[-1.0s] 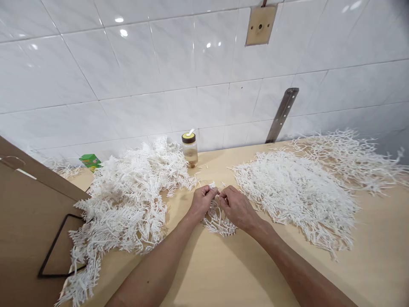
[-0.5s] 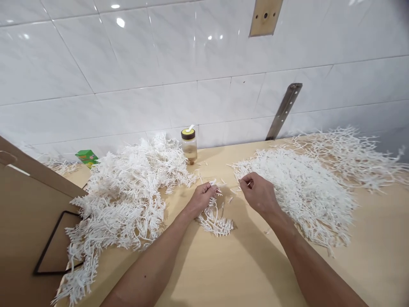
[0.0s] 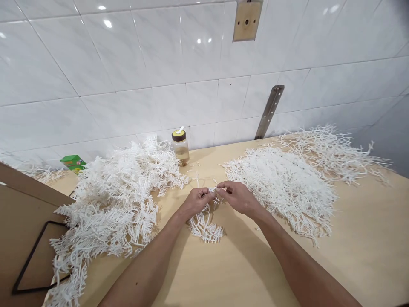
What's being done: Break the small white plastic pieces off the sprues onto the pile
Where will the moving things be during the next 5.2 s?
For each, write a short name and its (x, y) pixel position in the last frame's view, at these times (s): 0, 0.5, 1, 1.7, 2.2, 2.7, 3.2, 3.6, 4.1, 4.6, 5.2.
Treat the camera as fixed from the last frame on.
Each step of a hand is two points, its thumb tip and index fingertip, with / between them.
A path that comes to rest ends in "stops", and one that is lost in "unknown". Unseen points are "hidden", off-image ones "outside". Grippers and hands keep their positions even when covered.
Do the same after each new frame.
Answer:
white branched plastic sprue: (205, 223) (205, 224) (207, 223) (208, 221) (209, 223) (209, 222) (209, 223) (209, 224) (210, 221) (211, 222) (213, 221)
left hand: (217, 194)/(208, 202) (216, 191)/(211, 200) (211, 193)/(211, 199) (215, 190)/(214, 198) (215, 192)/(213, 198) (217, 192)/(213, 199) (217, 192)/(215, 198) (218, 193)/(215, 201) (218, 190)/(214, 197) stops
right hand: (218, 189)/(217, 191) (217, 189)/(219, 195) (216, 190)/(217, 192) (229, 181)/(226, 180) (220, 188)/(219, 192) (237, 179)/(235, 179) (219, 190)/(218, 192) (221, 190)/(218, 192) (239, 177)/(238, 178) (220, 191)/(216, 191) (217, 193)/(213, 198)

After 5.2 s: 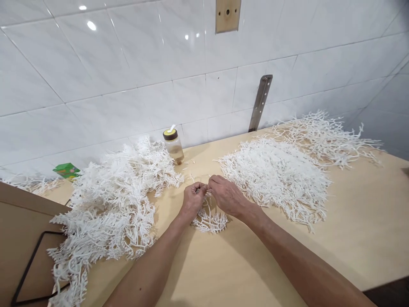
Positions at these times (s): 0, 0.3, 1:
left hand: (208, 187)/(207, 191) (205, 181)/(205, 187) (213, 189)/(214, 199)
right hand: (212, 189)/(208, 195) (221, 175)/(218, 179) (214, 183)/(213, 186)

